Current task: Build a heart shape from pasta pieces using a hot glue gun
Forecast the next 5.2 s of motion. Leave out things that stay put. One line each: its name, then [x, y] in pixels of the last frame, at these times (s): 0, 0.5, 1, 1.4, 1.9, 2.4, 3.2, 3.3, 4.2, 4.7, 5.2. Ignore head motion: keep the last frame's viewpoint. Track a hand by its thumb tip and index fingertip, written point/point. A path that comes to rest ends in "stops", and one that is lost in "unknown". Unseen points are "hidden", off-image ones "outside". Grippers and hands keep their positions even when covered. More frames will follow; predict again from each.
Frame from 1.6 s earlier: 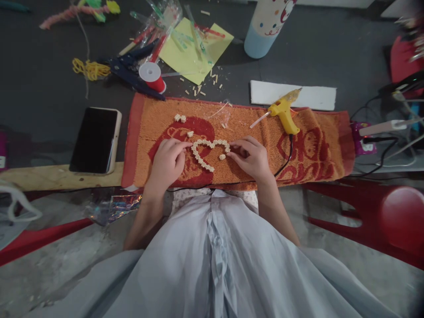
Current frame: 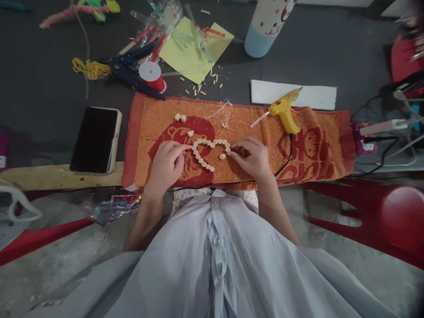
right hand: [227, 152]/[231, 151] [228, 151]/[231, 151] [229, 153]/[231, 153] [223, 160]/[220, 155] [229, 158]/[228, 156] [229, 156]/[227, 155] [224, 157]/[228, 155] [223, 157]/[228, 155] [222, 155]/[228, 157] [230, 157]/[230, 159] [229, 156]/[228, 156]

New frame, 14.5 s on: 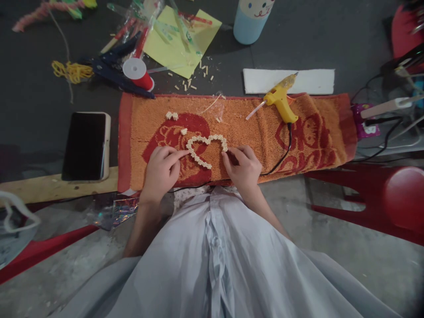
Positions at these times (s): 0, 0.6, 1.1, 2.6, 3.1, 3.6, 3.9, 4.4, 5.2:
left hand: [176, 157]/[190, 152] [176, 158]/[190, 151] [176, 158]/[191, 152] [182, 164]/[183, 151] [182, 168]/[185, 154] [199, 171]/[205, 159] [202, 170]/[207, 160] stops

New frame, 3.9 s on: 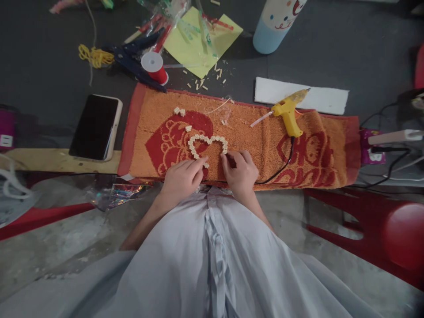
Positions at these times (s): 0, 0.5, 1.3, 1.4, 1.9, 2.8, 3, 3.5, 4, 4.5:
left hand: [199, 167]/[206, 159] [198, 168]/[205, 160] [198, 169]/[205, 161] [198, 169]/[205, 161] [196, 170]/[206, 162] [194, 175]/[205, 171] [201, 168]/[208, 163] [225, 163]/[222, 156] [223, 163]/[226, 156] [221, 151]/[217, 145]
right hand: [224, 153]/[225, 154] [223, 154]/[226, 154] [223, 153]/[225, 153] [223, 153]/[224, 153] [222, 153]/[225, 153] [222, 153]/[226, 153] [223, 154]/[226, 153] [227, 161]/[228, 156] [256, 150]/[252, 146] [283, 125]/[294, 121]

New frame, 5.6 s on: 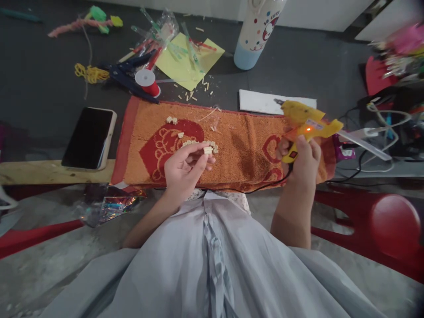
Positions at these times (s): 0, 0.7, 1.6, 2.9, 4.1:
small cream pasta piece: [208, 150] [206, 152] [207, 154] [207, 155] [213, 158]
yellow hot glue gun: [306, 124] [258, 165] [260, 165] [261, 164] [277, 135]
left hand: [211, 155]/[208, 146] [206, 158]/[204, 153] [207, 160]/[206, 155] [207, 160]/[207, 156] [214, 161]/[209, 163]
right hand: [298, 136]/[285, 134] [256, 178]/[244, 187] [259, 180]/[247, 188] [259, 178]/[250, 188] [267, 146]/[275, 137]

